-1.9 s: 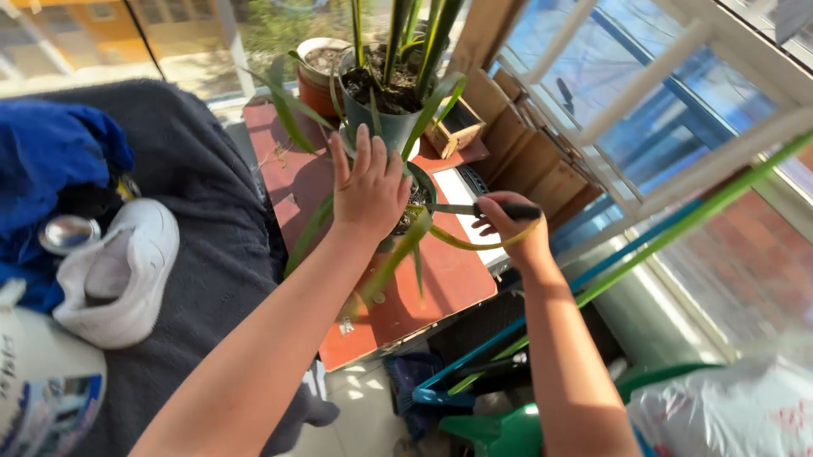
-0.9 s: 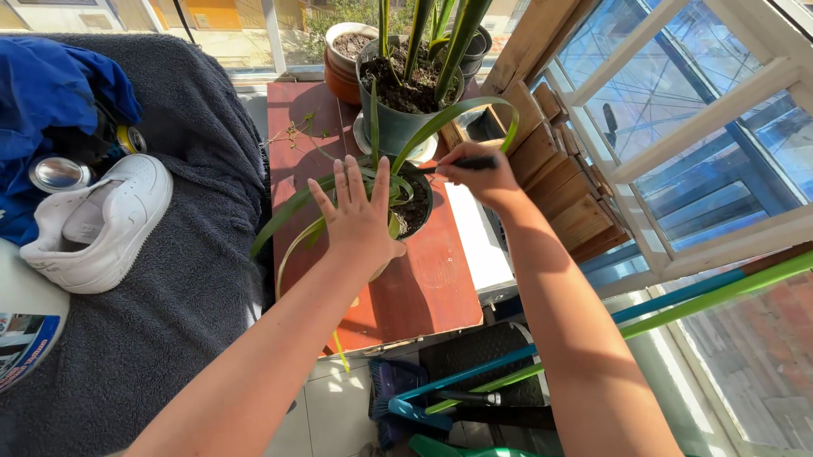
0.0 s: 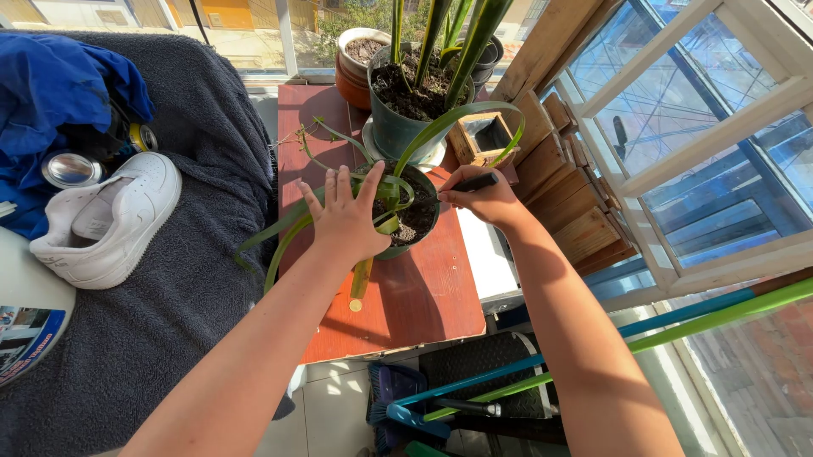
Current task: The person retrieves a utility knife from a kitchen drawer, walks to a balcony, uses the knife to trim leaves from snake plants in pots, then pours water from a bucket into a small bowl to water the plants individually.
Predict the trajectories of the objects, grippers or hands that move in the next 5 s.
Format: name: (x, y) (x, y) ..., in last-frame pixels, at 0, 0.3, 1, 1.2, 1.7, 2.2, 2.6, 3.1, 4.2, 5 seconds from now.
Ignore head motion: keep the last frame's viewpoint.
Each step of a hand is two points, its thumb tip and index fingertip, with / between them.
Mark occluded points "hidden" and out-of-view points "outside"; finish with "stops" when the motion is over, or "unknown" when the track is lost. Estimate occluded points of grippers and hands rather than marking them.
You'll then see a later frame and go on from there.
black-handled knife: (457, 189) (457, 175) (433, 159) (442, 167) (449, 171) (455, 187) (477, 198) (463, 166) (479, 206) (410, 303)
right hand: (441, 196)/(444, 190) (442, 183)/(444, 175) (416, 170)/(411, 165) (424, 174)/(425, 173) (433, 173)/(432, 176) (444, 183)/(438, 184) (468, 197)/(458, 200) (462, 156)/(453, 161) (480, 211)/(471, 204) (406, 328)/(410, 296)

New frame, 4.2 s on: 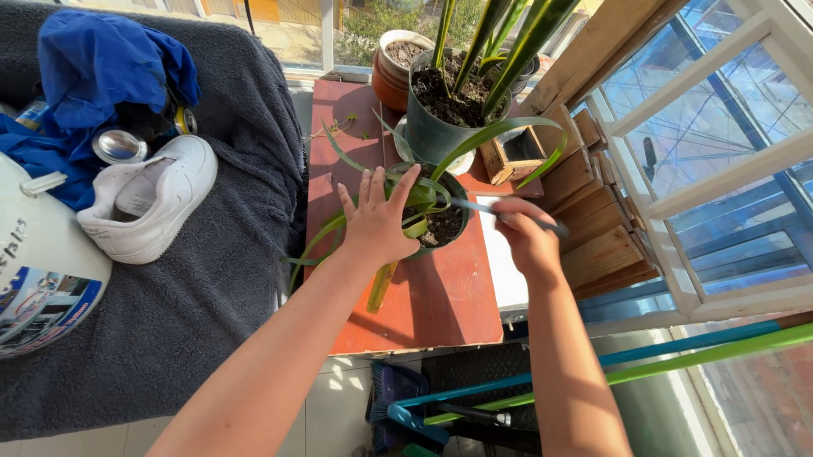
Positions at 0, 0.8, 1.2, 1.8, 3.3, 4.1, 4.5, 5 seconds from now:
black-handled knife: (506, 216) (430, 305) (440, 304) (421, 312) stops
small green plastic bowl: hidden hidden outside outside outside outside (1, 246) (133, 218)
left hand: (413, 247)/(415, 166) (423, 251)/(420, 175) (403, 271)/(410, 201) outside outside outside outside (122, 140)/(162, 131)
right hand: (504, 221)/(496, 213) (420, 331)/(427, 300) (414, 334)/(416, 307) outside outside (25, 247)/(22, 261) (64, 269)/(56, 282) (203, 254)/(197, 264)

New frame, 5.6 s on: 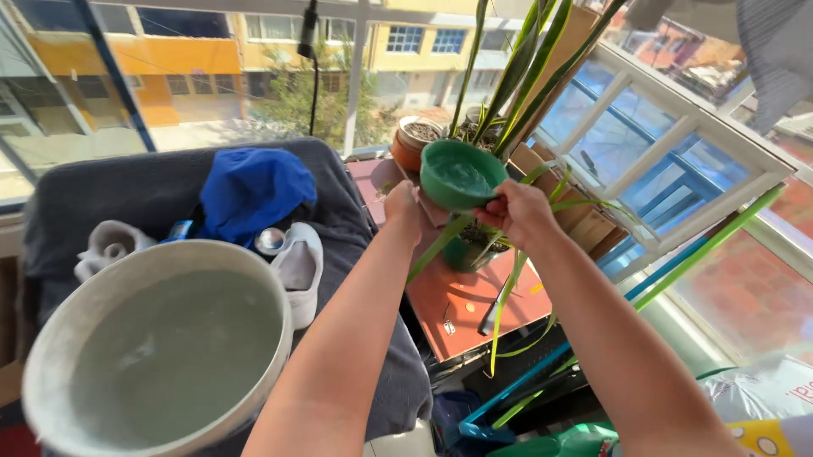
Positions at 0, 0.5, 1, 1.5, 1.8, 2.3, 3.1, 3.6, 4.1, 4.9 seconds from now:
small green plastic bowl: (461, 175) (517, 143) (513, 156) (499, 162) (495, 162) (486, 156) (482, 147) (493, 149) (504, 147) (344, 219)
left hand: (409, 182)/(412, 189) (448, 169)/(450, 167) (454, 188)/(457, 168) (453, 189)/(458, 172) (452, 188)/(458, 171) (452, 186)/(459, 170) (451, 186)/(460, 170) (446, 186)/(455, 169) (428, 165)/(432, 155) (268, 201)/(276, 190)
right hand: (500, 186)/(498, 194) (548, 158)/(544, 163) (540, 163)/(540, 168) (530, 157)/(529, 164) (527, 151)/(525, 158) (517, 140)/(518, 148) (494, 144)/(506, 148) (513, 152)/(511, 162) (532, 169)/(524, 176) (387, 234)/(389, 245)

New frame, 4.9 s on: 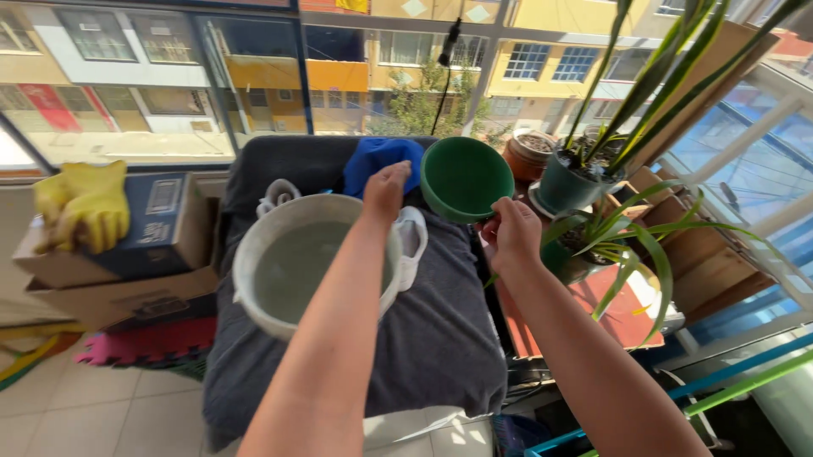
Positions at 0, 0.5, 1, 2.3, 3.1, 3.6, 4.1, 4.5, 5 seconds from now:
small green plastic bowl: (466, 179) (348, 241) (331, 258) (373, 242) (487, 243) (609, 170) (628, 157) (607, 165) (587, 174)
left hand: (404, 167)/(409, 162) (278, 245)/(266, 219) (273, 240)/(258, 220) (270, 242)/(253, 224) (433, 225)/(439, 214) (543, 185)/(548, 186) (570, 179)/(573, 181) (589, 190)/(602, 185) (583, 200)/(578, 201)
right hand: (496, 203)/(496, 212) (366, 247)/(378, 248) (353, 251)/(358, 262) (410, 249)/(409, 258) (526, 262)/(528, 274) (649, 185)/(651, 197) (659, 156)/(654, 162) (633, 148)/(629, 159) (599, 151)/(596, 163)

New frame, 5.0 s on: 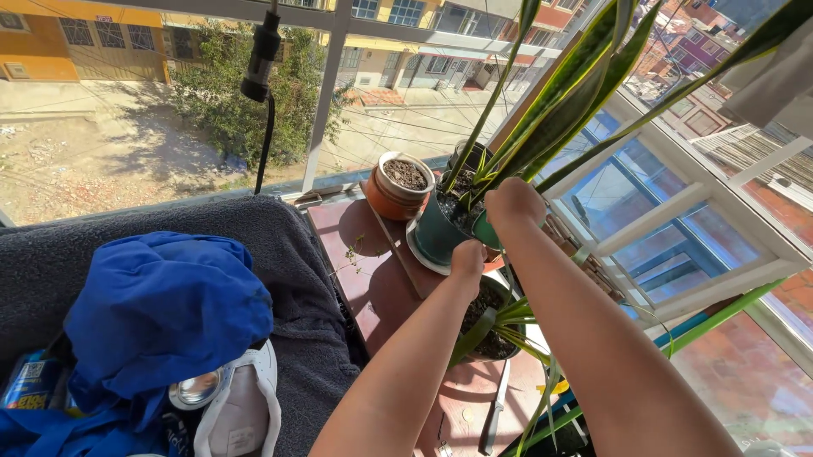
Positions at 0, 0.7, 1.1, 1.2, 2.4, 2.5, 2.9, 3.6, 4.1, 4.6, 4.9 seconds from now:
small green plastic bowl: (486, 228) (530, 215) (500, 250) (474, 265) outside outside outside outside outside outside outside
left hand: (479, 251)/(474, 254) (475, 233)/(476, 218) (423, 252)/(436, 241) (401, 263)/(417, 256) outside outside outside outside outside outside outside
right hand: (497, 198)/(496, 214) (561, 231)/(558, 242) (535, 283)/(543, 307) (515, 298)/(523, 323) outside outside outside outside outside outside outside

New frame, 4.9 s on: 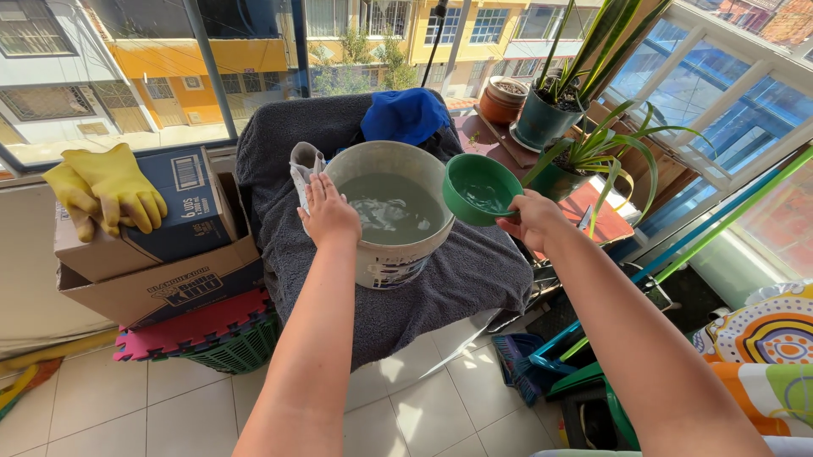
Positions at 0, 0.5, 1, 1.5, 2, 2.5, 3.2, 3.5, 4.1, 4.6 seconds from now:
small green plastic bowl: (481, 189) (526, 196) (566, 187) (563, 186) (557, 173) (557, 165) (572, 159) (558, 156) (532, 162) (497, 169)
left hand: (340, 196)/(319, 171) (389, 178)/(368, 157) (516, 175)/(516, 185) (512, 146)/(504, 155) (539, 134)/(535, 136) (556, 126)/(541, 127) (575, 128)/(566, 117) (552, 120)/(536, 115) (490, 131)/(488, 136) (454, 120)/(466, 134)
right hand: (510, 204)/(505, 195) (557, 209)/(555, 207) (593, 199)/(591, 196) (591, 193)/(585, 193) (584, 182)/(577, 186) (580, 172)/(567, 175) (569, 180)/(557, 177) (575, 173)/(561, 173) (556, 174)/(554, 170) (530, 183)/(520, 174)

